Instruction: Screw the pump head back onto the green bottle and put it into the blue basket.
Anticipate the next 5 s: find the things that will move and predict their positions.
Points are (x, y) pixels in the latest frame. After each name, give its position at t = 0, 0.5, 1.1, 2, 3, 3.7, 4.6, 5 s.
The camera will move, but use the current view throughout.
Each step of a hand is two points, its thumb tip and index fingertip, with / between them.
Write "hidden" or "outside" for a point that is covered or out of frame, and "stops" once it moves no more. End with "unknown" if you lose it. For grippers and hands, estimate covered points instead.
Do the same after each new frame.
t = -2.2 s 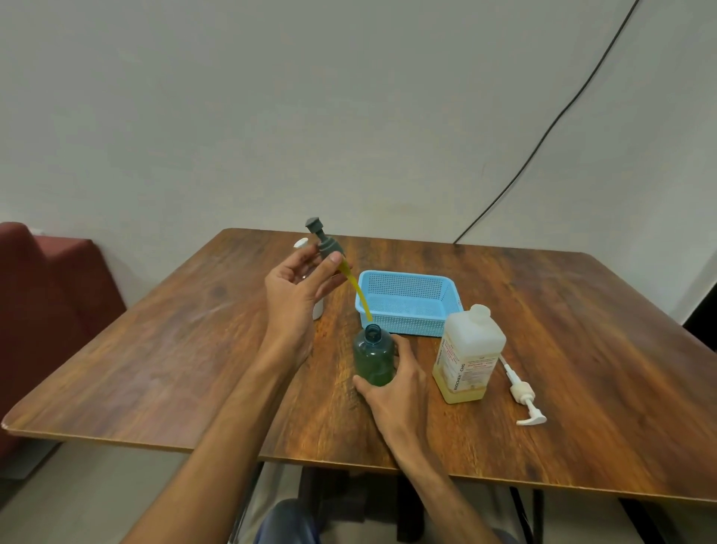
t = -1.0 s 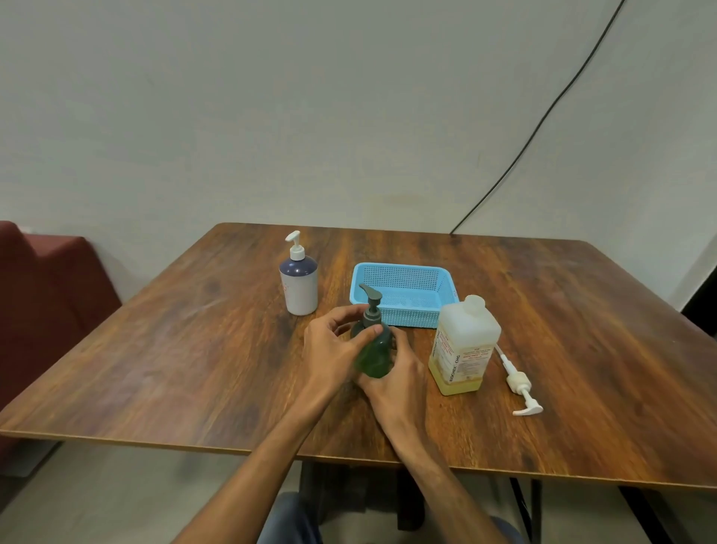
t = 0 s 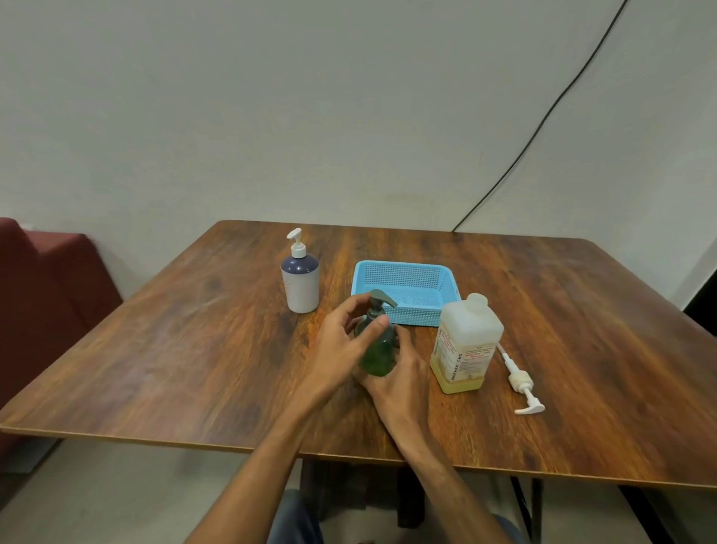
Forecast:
left hand: (384, 317)/(380, 298) (369, 316)/(370, 293) (373, 313)/(372, 291) (391, 318)/(380, 300) (393, 320)/(379, 296) (395, 320)/(382, 293) (389, 320)/(391, 301) (389, 321)/(392, 299)

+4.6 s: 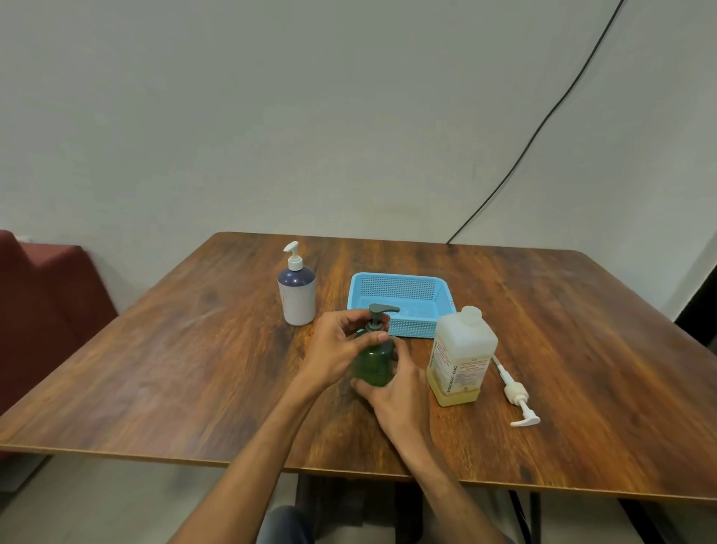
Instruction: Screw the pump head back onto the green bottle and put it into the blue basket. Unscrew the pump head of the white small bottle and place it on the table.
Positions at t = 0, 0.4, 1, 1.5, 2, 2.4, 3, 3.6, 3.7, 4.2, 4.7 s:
green bottle: (374, 361) (374, 360) (372, 354) (376, 270) (370, 287) stops
dark green pump head: (375, 320) (376, 320) (375, 316) (384, 234) (375, 260) stops
small white bottle with purple top: (297, 296) (297, 296) (297, 296) (297, 296) (297, 296) (297, 296) (299, 292) (330, 343) (344, 352) (357, 363) (358, 367)
white pump head with short tube: (295, 261) (295, 261) (295, 261) (295, 261) (295, 261) (295, 261) (295, 262) (326, 304) (340, 312) (358, 326) (358, 324)
left hand: (384, 333)/(386, 314) (384, 334)/(387, 312) (342, 313)/(343, 294) (328, 273)/(329, 259) (321, 277)/(323, 266) (307, 281)/(308, 273) (320, 297)/(279, 271) (352, 351)/(319, 311) (364, 362)/(330, 321) (390, 386)/(354, 344) (358, 335)/(361, 316)
right hand: (349, 380)/(382, 335) (349, 378)/(382, 335) (350, 367)/(384, 325) (354, 277)/(385, 257) (352, 299)/(382, 276) (360, 295)/(392, 271) (342, 319)/(351, 307) (374, 353)/(379, 319) (384, 370)/(387, 329) (346, 397)/(377, 340) (340, 388)/(371, 332)

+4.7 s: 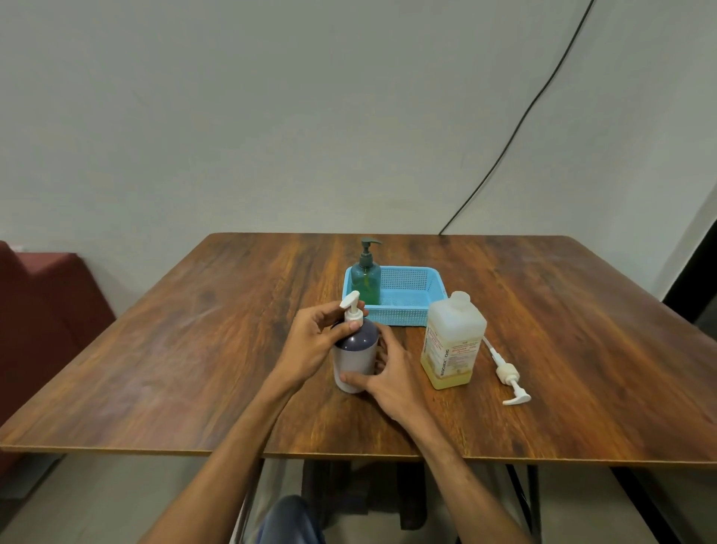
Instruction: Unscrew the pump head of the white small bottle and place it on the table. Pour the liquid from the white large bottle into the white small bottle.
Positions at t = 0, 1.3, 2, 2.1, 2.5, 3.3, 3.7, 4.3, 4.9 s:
small white bottle with purple top: (355, 356) (356, 355) (355, 354) (355, 354) (354, 353) (356, 351) (355, 353) (357, 346) (386, 319)
white pump head with short tube: (353, 313) (353, 314) (332, 257) (317, 247) (296, 332) (294, 369) (301, 383) stops
large white labelled bottle: (453, 341) (453, 341) (453, 341) (453, 341) (453, 341) (453, 341) (453, 341) (454, 339) (458, 305)
left hand: (353, 324)/(356, 306) (375, 322)/(362, 303) (351, 268)/(331, 250) (338, 257)/(316, 239) (307, 336)/(300, 320) (320, 374)/(299, 348) (352, 370)/(303, 310) (388, 356)/(346, 314) (414, 334)/(379, 290)
right hand: (338, 376)/(366, 321) (338, 375)/(367, 319) (338, 377)/(366, 321) (337, 377)/(366, 320) (337, 379)/(365, 321) (333, 384)/(368, 321) (393, 355)/(420, 322) (425, 351)/(476, 311) (446, 336)/(464, 287)

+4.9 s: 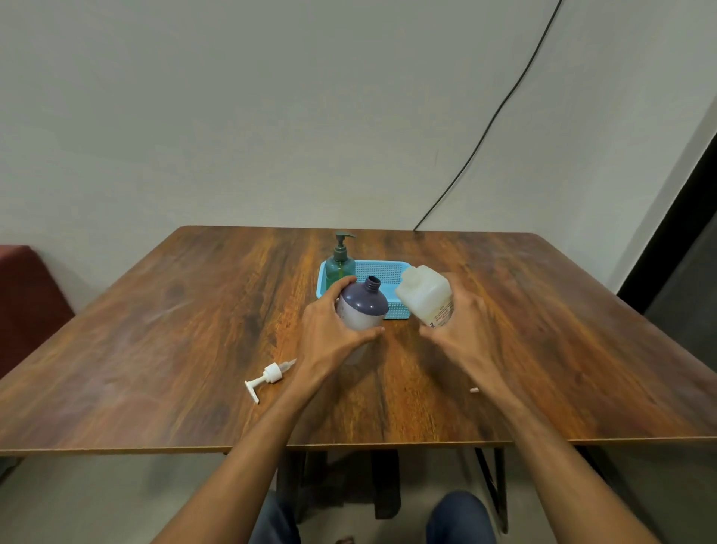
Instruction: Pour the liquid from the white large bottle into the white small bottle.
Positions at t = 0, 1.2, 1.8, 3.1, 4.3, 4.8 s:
small white bottle with purple top: (358, 312) (373, 307) stops
large white labelled bottle: (428, 297) (438, 279) (438, 275) (445, 276) stops
left hand: (385, 325)/(352, 283) (392, 326)/(368, 277) (393, 326)/(368, 277) (393, 330)/(368, 280) stops
right hand: (417, 328)/(434, 280) (438, 311)/(436, 254) (445, 310)/(434, 254) (444, 313)/(434, 255) (444, 307)/(436, 254) (447, 304)/(436, 251)

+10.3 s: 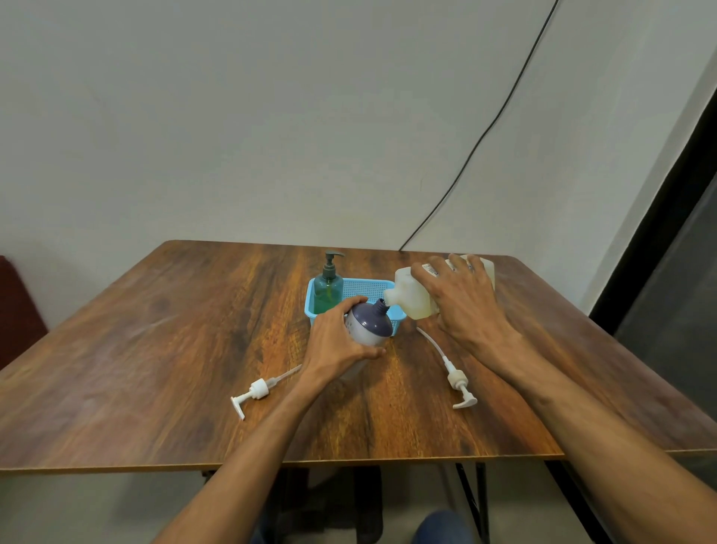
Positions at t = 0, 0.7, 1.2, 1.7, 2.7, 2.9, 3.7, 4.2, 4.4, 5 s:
right hand: (427, 324)/(422, 274) (431, 329)/(425, 276) (434, 323)/(425, 276) (430, 317)/(423, 271) (429, 322)/(424, 275) (430, 324)/(423, 277) (428, 309)/(417, 265) (431, 316)/(419, 268) (431, 319)/(420, 271) (435, 325)/(424, 274)

